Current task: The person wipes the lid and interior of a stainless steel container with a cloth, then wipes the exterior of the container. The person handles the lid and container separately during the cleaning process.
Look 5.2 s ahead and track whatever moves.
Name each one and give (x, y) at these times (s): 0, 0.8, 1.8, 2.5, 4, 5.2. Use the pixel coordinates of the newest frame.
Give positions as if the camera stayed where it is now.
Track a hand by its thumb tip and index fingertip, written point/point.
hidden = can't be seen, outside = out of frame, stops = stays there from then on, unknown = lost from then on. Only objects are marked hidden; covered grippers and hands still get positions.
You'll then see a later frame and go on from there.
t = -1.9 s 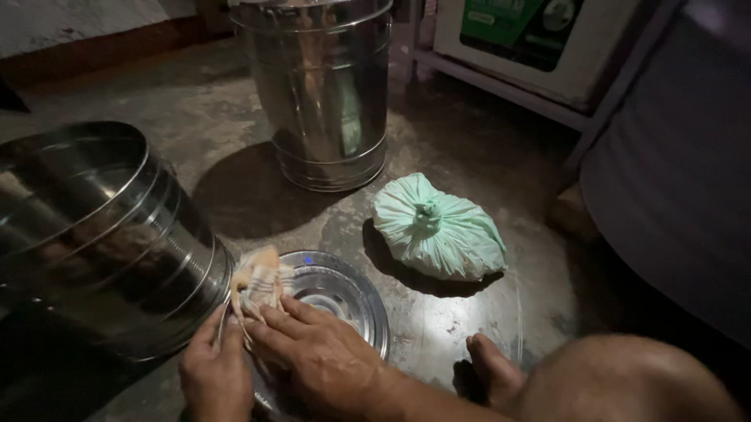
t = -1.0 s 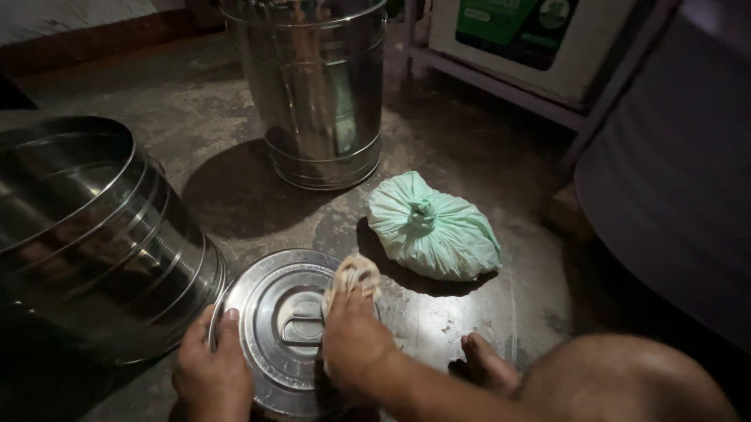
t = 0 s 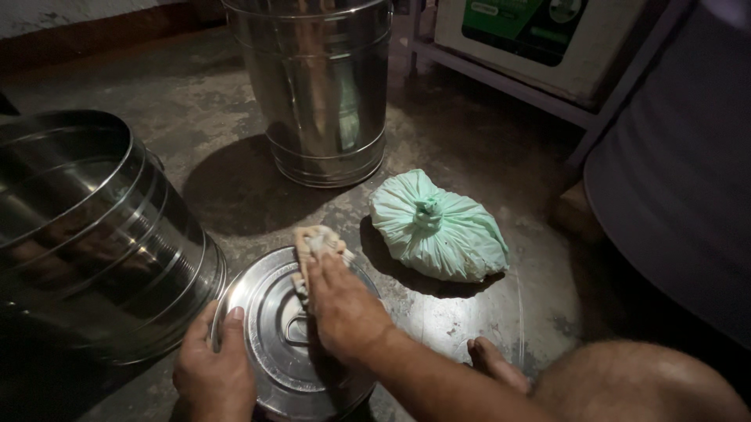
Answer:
round steel lid: (296, 328) (305, 330) (339, 304) (326, 320) (333, 320) (312, 337)
striped beige cloth: (317, 252) (286, 286) (371, 226) (320, 233) (343, 242) (334, 240)
left hand: (235, 313)/(217, 307) (240, 310)/(219, 304) (311, 299)/(258, 243) (308, 327)/(274, 243) (317, 315)/(280, 233) (282, 283)/(255, 293)
right hand: (327, 295)/(316, 256) (272, 366)/(261, 314) (350, 203)/(349, 206) (316, 233)/(317, 230) (329, 240)/(331, 227) (324, 241)/(333, 212)

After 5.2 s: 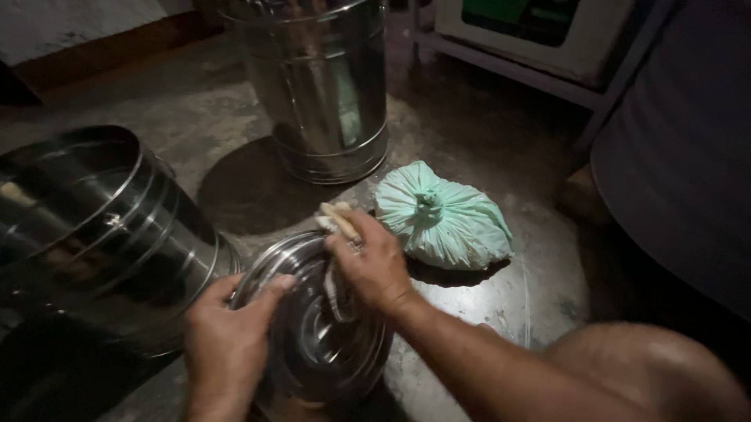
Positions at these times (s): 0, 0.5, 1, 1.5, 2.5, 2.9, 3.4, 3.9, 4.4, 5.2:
round steel lid: (315, 322) (299, 298) (221, 249) (214, 281) hidden hidden hidden hidden hidden hidden
striped beige cloth: (338, 232) (377, 294) (371, 265) (378, 302) hidden hidden outside outside (124, 218) (222, 319)
open steel container: (103, 240) (103, 240) (103, 240) (103, 240) (103, 240) (103, 240) (103, 240) (103, 240) (97, 235) (189, 245)
left hand: (289, 274)/(266, 284) (267, 257)/(264, 268) (289, 296)/(273, 242) (293, 340)/(291, 290) unknown
right hand: (328, 234)/(337, 206) (377, 267)/(385, 261) (350, 174)/(329, 232) (353, 229)/(344, 278) unknown

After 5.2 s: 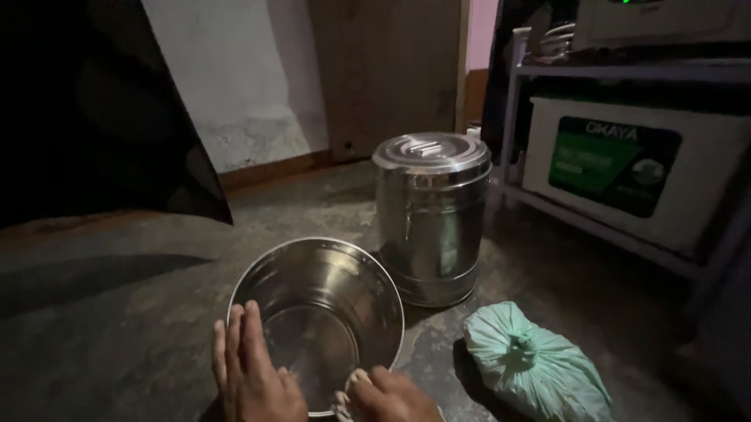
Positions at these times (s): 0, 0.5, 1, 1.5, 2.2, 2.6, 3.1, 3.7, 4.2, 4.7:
striped beige cloth: (349, 399) (385, 404) (453, 344) (416, 349) (337, 414) outside outside outside outside outside
open steel container: (317, 326) (344, 319) (364, 337) (369, 340) (342, 355) (340, 371) (356, 383) (355, 384) (353, 382) (351, 373)
left hand: (284, 371)/(247, 307) (273, 378)/(249, 300) (288, 380)/(280, 292) (296, 370)/(292, 294) (253, 371)/(260, 298) (272, 318)/(294, 271) (305, 312)/(336, 281) (284, 328)/(320, 282) (282, 326)/(313, 281) (276, 324)/(309, 277)
right hand: (346, 399)/(354, 379) (395, 413)/(384, 381) (456, 340)/(469, 324) (423, 317)/(414, 316) outside/(342, 397) outside/(330, 409) outside outside outside outside

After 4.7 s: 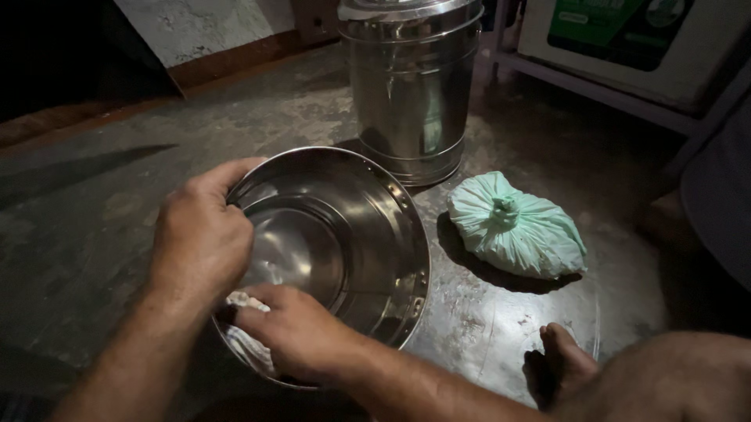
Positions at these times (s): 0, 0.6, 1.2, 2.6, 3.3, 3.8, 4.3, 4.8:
striped beige cloth: (246, 334) (252, 351) (286, 296) (373, 310) (357, 327) (375, 318) (390, 316) (382, 326)
open steel container: (319, 265) (313, 268) (333, 232) (403, 244) (415, 245) (407, 237) stops
left hand: (221, 218)/(257, 166) (213, 220)/(247, 171) (238, 219)/(235, 167) (313, 257)/(311, 182) (327, 257)/(327, 181) (313, 259)/(308, 180) (317, 264)/(310, 185) (317, 259)/(312, 178)
right hand: (241, 322)/(237, 320) (234, 313)/(221, 320) (296, 361)/(272, 328) (372, 326)/(385, 316) (357, 317)/(359, 304) (379, 327)/(385, 327) (380, 317)/(385, 315) (385, 323)/(393, 317)

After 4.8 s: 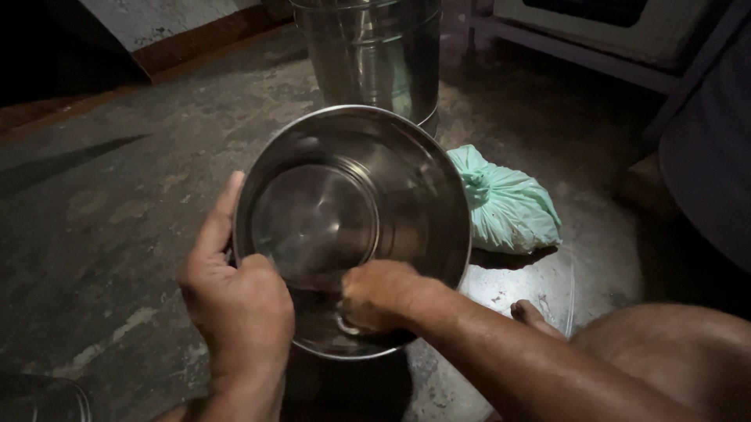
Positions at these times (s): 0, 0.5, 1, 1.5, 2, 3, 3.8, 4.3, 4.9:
striped beige cloth: (345, 316) (299, 320) (354, 242) (288, 323) (292, 323) (337, 327) (305, 329) (303, 301) (311, 311)
open steel container: (352, 231) (348, 231) (333, 229) (353, 246) (356, 249) (353, 247) (347, 248) (323, 216) (344, 222)
left hand: (249, 260)/(236, 172) (242, 238)/(232, 181) (220, 208)/(246, 131) (248, 239)/(261, 157) (248, 243)/(261, 161) (246, 241)/(256, 162) (237, 248)/(243, 169) (241, 266)/(202, 196) (258, 274)/(227, 198)
right hand: (346, 314)/(358, 305) (299, 314)/(297, 300) (380, 277)/(367, 261) (283, 304)/(295, 314) (274, 303)/(279, 307) (335, 326)/(348, 319) (309, 332)/(306, 317) (334, 345)/(316, 325) (310, 324)/(305, 297)

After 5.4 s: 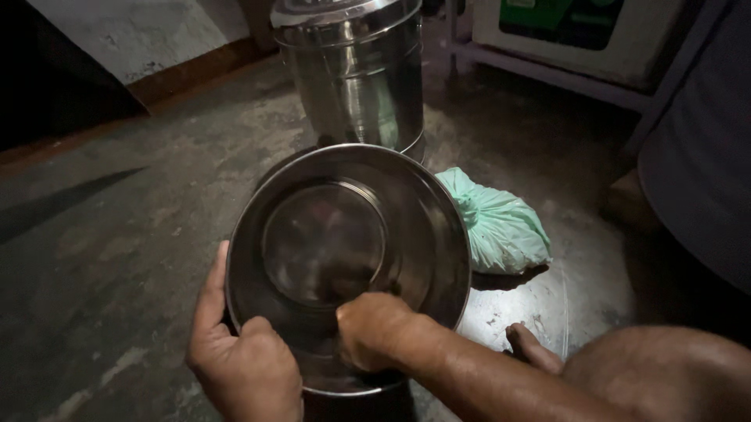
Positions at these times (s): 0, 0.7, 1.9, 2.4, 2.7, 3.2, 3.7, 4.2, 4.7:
striped beige cloth: (341, 334) (309, 351) hidden (270, 351) (339, 323) (305, 357) (276, 339) (279, 363) (257, 332)
open steel container: (347, 268) (352, 273) (344, 278) (334, 273) (340, 279) (337, 277) (339, 274) (334, 281) (318, 255)
left hand: (262, 323)/(229, 241) (261, 322)/(236, 243) (243, 267)/(250, 189) (234, 289)/(229, 209) (237, 291)/(236, 214) (235, 293)/(231, 214) (237, 294)/(234, 219) (231, 299)/(228, 217) (216, 287)/(182, 224)
right hand: (343, 344)/(356, 342) (301, 342)/(317, 333) (362, 343)/(366, 340) (261, 335)/(250, 316) (328, 357)/(347, 348) (303, 360)/(328, 359) (257, 326)/(244, 327) (277, 358)/(270, 338) (290, 399)/(245, 343)

